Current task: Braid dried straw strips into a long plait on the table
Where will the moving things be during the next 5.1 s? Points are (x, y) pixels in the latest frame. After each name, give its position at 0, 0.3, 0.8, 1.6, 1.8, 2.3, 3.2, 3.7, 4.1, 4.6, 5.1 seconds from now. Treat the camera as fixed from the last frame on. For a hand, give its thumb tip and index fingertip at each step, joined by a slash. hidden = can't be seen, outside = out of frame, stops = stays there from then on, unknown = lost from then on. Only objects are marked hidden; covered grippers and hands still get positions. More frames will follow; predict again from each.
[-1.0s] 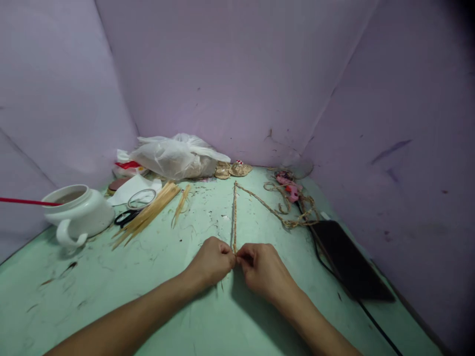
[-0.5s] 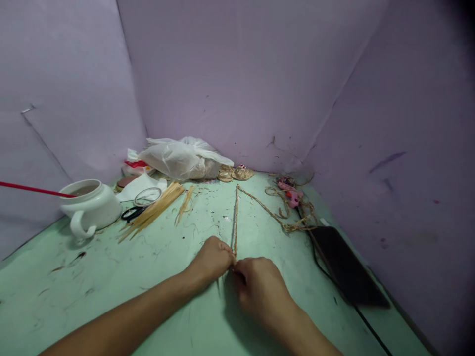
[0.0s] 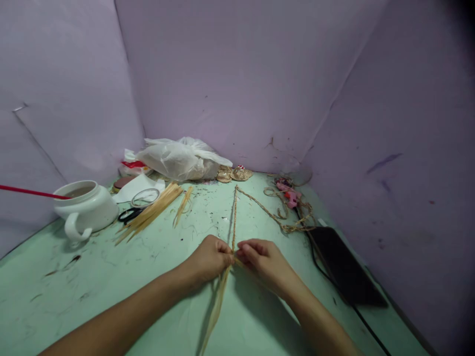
left hand: (233, 261)/(228, 266) (228, 265)/(225, 272) (232, 283)/(231, 288) (236, 255)/(229, 270) (237, 251)/(231, 266) (240, 255)/(235, 265) (231, 265)/(233, 270) (233, 266)/(232, 269) (232, 265)/(226, 265) (224, 268)/(223, 274) (229, 292)/(231, 292)
right hand: (240, 249)/(236, 256) (233, 261)/(237, 267) (231, 260)/(233, 263) (230, 258)/(236, 263) (233, 257)/(238, 264) (233, 256)/(238, 262) (244, 262)/(242, 268) (239, 284)/(231, 279) (241, 248)/(239, 254) (232, 265)/(236, 271) (233, 265)/(233, 267)

